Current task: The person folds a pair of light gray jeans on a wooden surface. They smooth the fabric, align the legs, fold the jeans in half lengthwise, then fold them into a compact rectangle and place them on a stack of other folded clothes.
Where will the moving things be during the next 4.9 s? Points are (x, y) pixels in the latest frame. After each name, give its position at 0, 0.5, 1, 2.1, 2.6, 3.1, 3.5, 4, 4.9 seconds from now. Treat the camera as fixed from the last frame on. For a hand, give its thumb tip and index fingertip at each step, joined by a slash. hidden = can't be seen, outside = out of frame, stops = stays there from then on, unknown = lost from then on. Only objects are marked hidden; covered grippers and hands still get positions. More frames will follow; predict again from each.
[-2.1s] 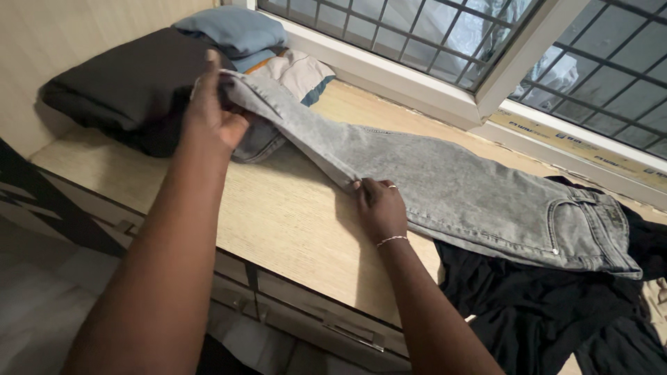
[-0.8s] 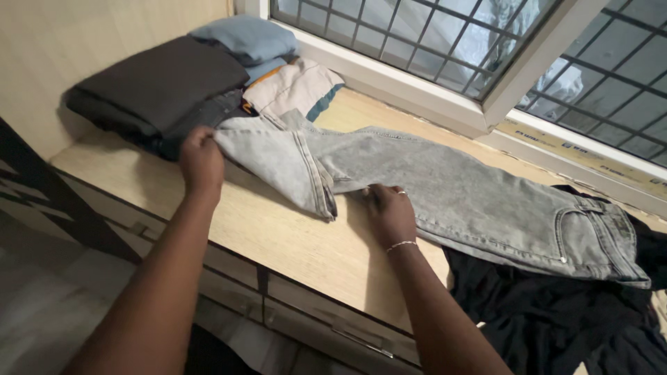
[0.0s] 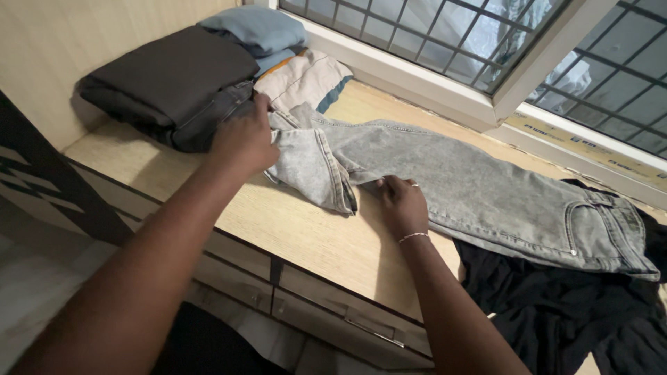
light gray jeans: (453, 184) (442, 185) (426, 180) (412, 178) (400, 176) (396, 179) (383, 174) (388, 183) (379, 190)
left hand: (270, 143)/(266, 105) (184, 75)/(198, 84) (198, 61)/(184, 44) (153, 91)/(131, 71) (148, 74)/(149, 75) (140, 60)/(142, 60) (123, 57)/(134, 58) (112, 67)/(118, 65) (103, 105)/(96, 102)
right hand: (382, 184)/(383, 182) (370, 188)/(371, 181) (363, 208)/(365, 204) (353, 199)/(365, 208) (314, 197)/(323, 184) (319, 187)/(319, 175) (394, 198)/(395, 184) (407, 234)/(409, 225) (288, 195)/(297, 168)

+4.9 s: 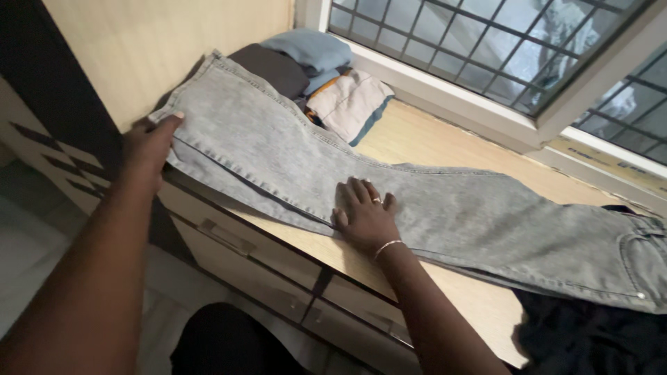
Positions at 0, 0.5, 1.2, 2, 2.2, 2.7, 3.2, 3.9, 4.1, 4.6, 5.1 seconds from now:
light gray jeans: (427, 214) (424, 212) (463, 219) (473, 222) (471, 224) (468, 218) (449, 223) (441, 216) stops
left hand: (178, 119)/(169, 116) (189, 102)/(170, 97) (336, 161)/(331, 150) (298, 170)/(301, 163) (299, 170)/(300, 166) (322, 196)/(312, 164) (233, 117)/(241, 115) (241, 149)/(239, 142) (240, 151)/(240, 143) (235, 147)/(243, 138) (232, 146)/(237, 137)
right hand: (336, 213)/(345, 186) (328, 217)/(338, 185) (335, 227)/(343, 206) (392, 185)/(399, 186) (370, 189)/(386, 207) (366, 153)/(358, 154) (320, 179)/(317, 168) (288, 201)/(293, 179) (291, 203)/(299, 193) (324, 154)/(331, 147) (296, 200)/(298, 194)

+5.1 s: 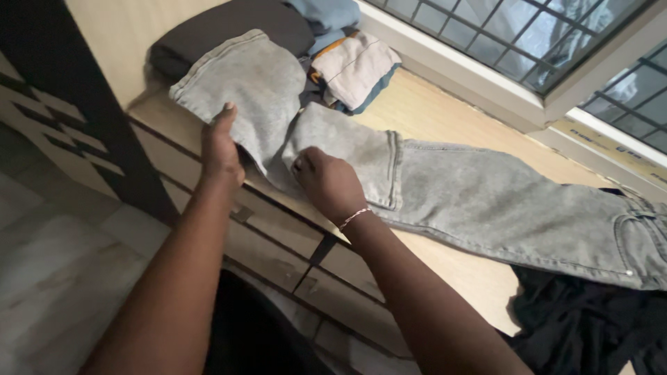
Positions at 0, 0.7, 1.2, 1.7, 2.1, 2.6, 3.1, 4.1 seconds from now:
light gray jeans: (448, 195) (452, 196) (458, 198) (473, 208) (475, 206) (476, 208) (478, 208) (495, 219)
left hand: (232, 103)/(237, 96) (230, 106)/(235, 96) (264, 104)/(260, 98) (361, 169)/(355, 156) (343, 198)/(348, 161) (344, 201)/(347, 164) (342, 189)/(339, 165) (369, 113)/(368, 106)
right hand: (299, 166)/(300, 159) (314, 176)/(331, 147) (318, 183)/(338, 150) (336, 187)/(338, 168) (397, 156)/(402, 143) (356, 171)/(368, 152) (353, 178)/(368, 154) (367, 176)/(369, 158)

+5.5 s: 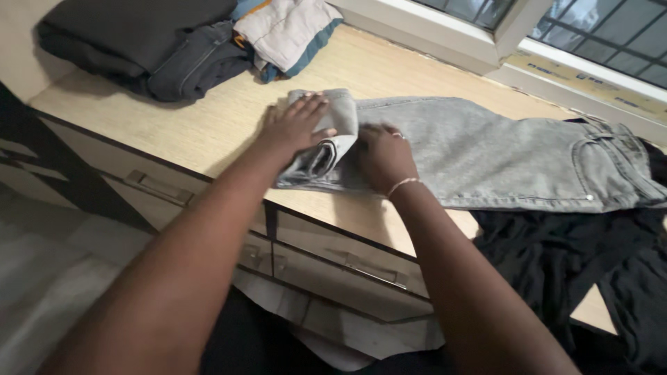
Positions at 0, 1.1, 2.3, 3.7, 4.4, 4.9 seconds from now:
light gray jeans: (464, 156) (472, 157) (450, 157) (443, 158) (405, 153) (406, 152)
left hand: (333, 133)/(326, 99) (364, 160)/(351, 112) (318, 156)/(318, 116) (310, 134)/(296, 100) (281, 116)/(269, 83) (278, 114)/(265, 80)
right hand: (354, 151)/(356, 133) (355, 174)/(364, 136) (320, 148)/(321, 124) (311, 161)/(315, 131) (401, 98)/(403, 75) (408, 94)/(403, 91)

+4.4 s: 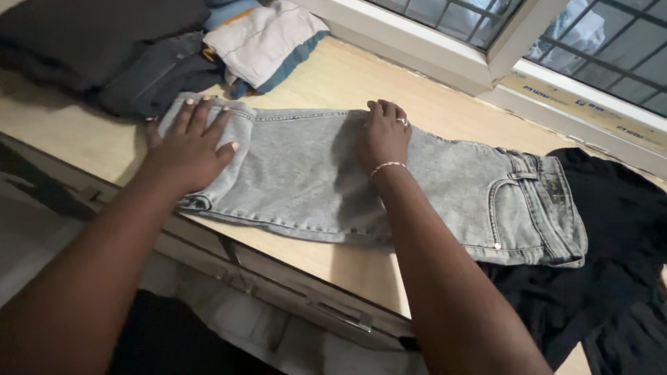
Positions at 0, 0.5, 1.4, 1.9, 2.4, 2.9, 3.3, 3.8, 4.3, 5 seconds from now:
light gray jeans: (370, 185) (370, 185) (364, 186) (367, 192) (374, 195) (398, 204) (418, 208) stops
left hand: (233, 144)/(224, 109) (231, 141)/(221, 105) (229, 142)/(219, 105) (230, 142)/(220, 104) (207, 137)/(166, 109) (225, 125)/(210, 104) (332, 185)/(325, 133) (328, 204)/(328, 146) (336, 194)/(326, 145) (282, 160)/(265, 145)
right hand: (369, 127)/(371, 103) (373, 124)/(369, 120) (373, 138)/(382, 127) (356, 160)/(365, 150) (338, 173)/(353, 151) (335, 175)/(348, 151) (336, 175)/(349, 150) (333, 177)/(348, 151) (328, 180)/(342, 151) (312, 181)/(343, 154)

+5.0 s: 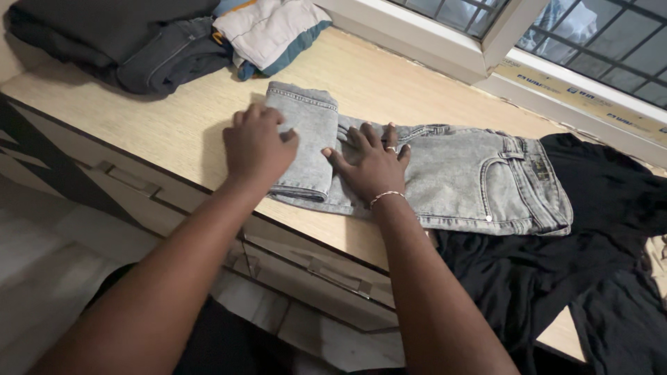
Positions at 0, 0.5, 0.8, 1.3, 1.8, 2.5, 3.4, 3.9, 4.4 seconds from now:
light gray jeans: (422, 175) (414, 174) (369, 174) (384, 164) (395, 164) stops
left hand: (297, 134)/(280, 121) (273, 126)/(261, 124) (278, 102)/(272, 98) (358, 130)/(338, 111) (347, 170)/(342, 140) (345, 111)/(340, 103) (343, 141)/(340, 101) (317, 119)/(320, 101) (332, 188)/(316, 129)
right hand: (325, 154)/(352, 131) (315, 151)/(342, 126) (281, 160)/(298, 127) (357, 122)/(335, 107) (376, 119)/(354, 115) (345, 157)/(335, 163) (325, 115)/(331, 97) (321, 121)/(345, 92) (319, 121)/(348, 92)

